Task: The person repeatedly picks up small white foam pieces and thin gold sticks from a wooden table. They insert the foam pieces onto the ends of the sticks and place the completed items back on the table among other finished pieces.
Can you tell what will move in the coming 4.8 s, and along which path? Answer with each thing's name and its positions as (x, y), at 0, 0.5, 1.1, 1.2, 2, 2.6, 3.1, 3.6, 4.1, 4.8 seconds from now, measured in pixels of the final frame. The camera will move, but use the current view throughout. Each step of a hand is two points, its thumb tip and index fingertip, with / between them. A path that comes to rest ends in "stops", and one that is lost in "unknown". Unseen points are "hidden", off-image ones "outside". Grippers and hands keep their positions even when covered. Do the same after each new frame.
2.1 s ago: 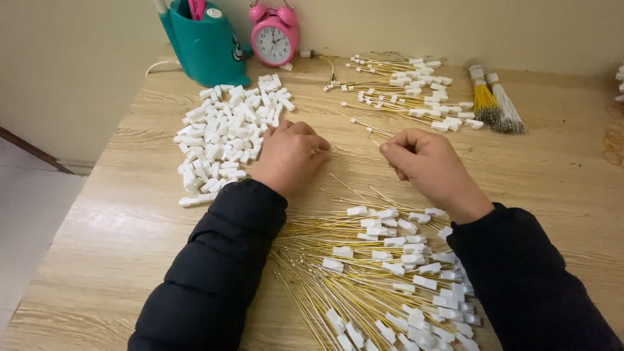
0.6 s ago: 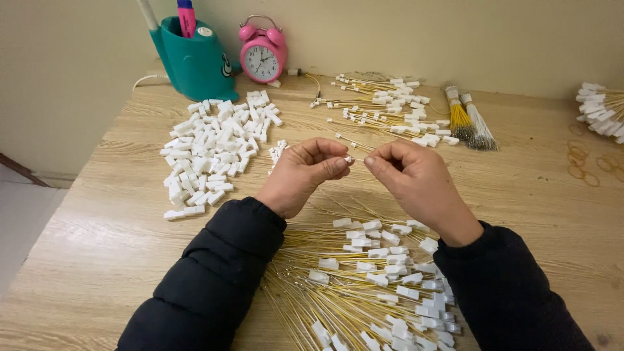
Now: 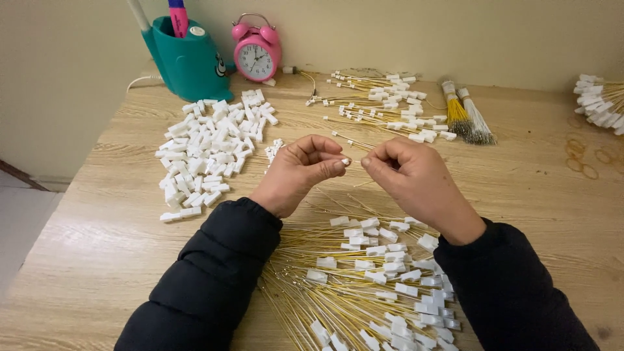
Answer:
gold wire stick with white end: (367, 161) (384, 168) (383, 172) (383, 173) (362, 163) (363, 158) stops
small white cap piece: (346, 161) (348, 166) (350, 173) (349, 173) (343, 165) stops
left hand: (343, 164)/(338, 148) (347, 171)/(341, 154) (350, 178)/(345, 158) (350, 176)/(345, 157) (342, 167)/(337, 152) (340, 164)/(343, 155) stops

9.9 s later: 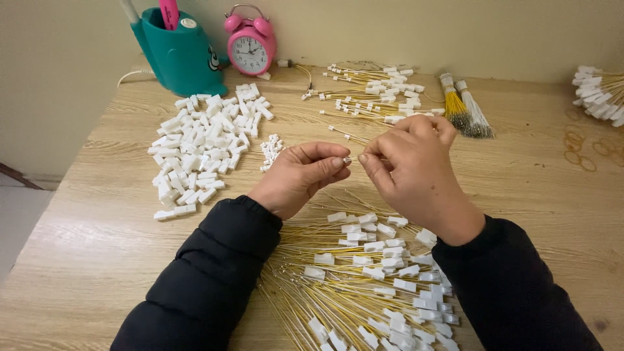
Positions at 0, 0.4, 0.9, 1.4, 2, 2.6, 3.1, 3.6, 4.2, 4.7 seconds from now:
small white cap piece: (347, 160) (346, 156) (329, 156) (314, 156) hidden hidden hidden hidden hidden hidden
gold wire stick with white end: hidden hidden (381, 210) (396, 174) (371, 160) (366, 159) (348, 157) (346, 152) (351, 150) (348, 155)
left hand: (341, 162)/(346, 151) (345, 158)/(345, 145) (339, 161)/(330, 126) (363, 197)/(368, 189) (333, 154)/(340, 151) (335, 152)/(339, 149) (335, 151)/(336, 152) (332, 151)/(333, 153) (310, 139)/(313, 145) (332, 151)/(333, 154)
right hand: (365, 154)/(369, 161) (362, 157)/(366, 152) (417, 226)/(412, 209) (438, 175)/(435, 173) (417, 165)/(421, 181) (395, 150)/(390, 142) (347, 159)/(347, 161) (352, 147)/(351, 158) (371, 144)/(370, 167) (349, 158)/(350, 165)

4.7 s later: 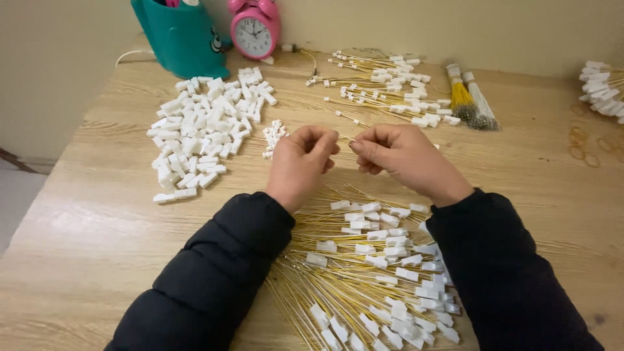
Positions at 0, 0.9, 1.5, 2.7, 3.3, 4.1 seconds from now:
gold wire stick with white end: (351, 140) (359, 143) (372, 128) (379, 130) (372, 126) (371, 129)
left hand: (336, 136)/(335, 139) (297, 148)/(299, 138) (305, 144)/(305, 144) (334, 115)/(342, 115) stops
right hand: (352, 143)/(353, 151) (359, 148)/(365, 147) (372, 134)/(372, 132) (372, 128)/(372, 124) (373, 127)/(372, 121) (376, 127)/(370, 133)

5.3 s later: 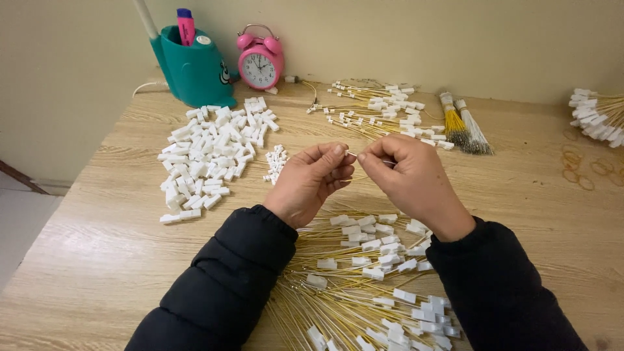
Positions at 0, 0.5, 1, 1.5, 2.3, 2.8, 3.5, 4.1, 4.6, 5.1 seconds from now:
gold wire stick with white end: (369, 159) (358, 150) (361, 152) (361, 152) (364, 152) (380, 169) (394, 178) (393, 153) (376, 151) (376, 151)
small white cap piece: (346, 153) (334, 148) (343, 152) (344, 152) (336, 150) (358, 144) (363, 155) (354, 140) (351, 145) (351, 145)
gold wire stick with white end: hidden hidden hidden hidden hidden hidden hidden hidden (367, 162) (374, 179)
left hand: (340, 147)/(345, 148) (327, 143)/(330, 144) (335, 145)/(334, 139) (335, 146)/(335, 141) (332, 147)/(327, 142) (356, 183)/(353, 165) (353, 189)/(361, 180) (349, 191)/(365, 180) (341, 148)/(343, 148) (349, 155)/(351, 154)
right hand: (367, 155)/(364, 164) (360, 164)/(354, 169) (366, 157)/(367, 167) (367, 158)/(371, 170) (374, 158)/(372, 159) (398, 201)/(394, 194) (442, 177)/(441, 181) (411, 158)/(406, 157) (401, 174)/(389, 175) (383, 166)/(376, 167)

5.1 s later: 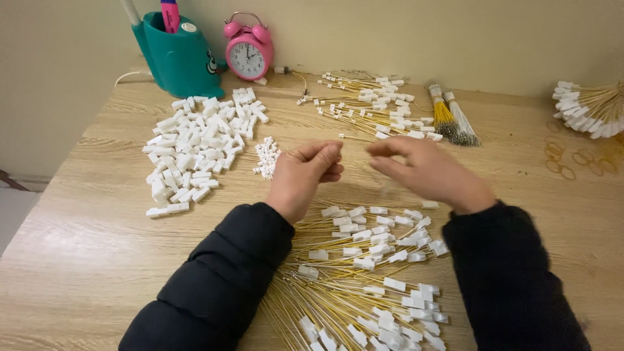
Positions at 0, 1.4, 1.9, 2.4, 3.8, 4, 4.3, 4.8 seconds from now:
gold wire stick with white end: (363, 170) (357, 157) (355, 157) (357, 147) (167, 178) (232, 170) (338, 158) (346, 159)
small white cap piece: hidden hidden hidden (329, 140) hidden hidden (319, 152) (328, 153)
left hand: (337, 146)/(340, 145) (299, 163)/(288, 142) (303, 166)/(307, 162) (325, 142)/(328, 136) (120, 173)/(131, 171) (228, 165)/(231, 156) (314, 151)/(316, 140) (321, 152)/(323, 140)
right hand: (371, 157)/(364, 157) (360, 152)/(355, 163) (357, 161)/(354, 168) (359, 154)/(355, 151) (172, 178)/(173, 175) (257, 159)/(253, 160) (341, 159)/(337, 164) (347, 157)/(345, 161)

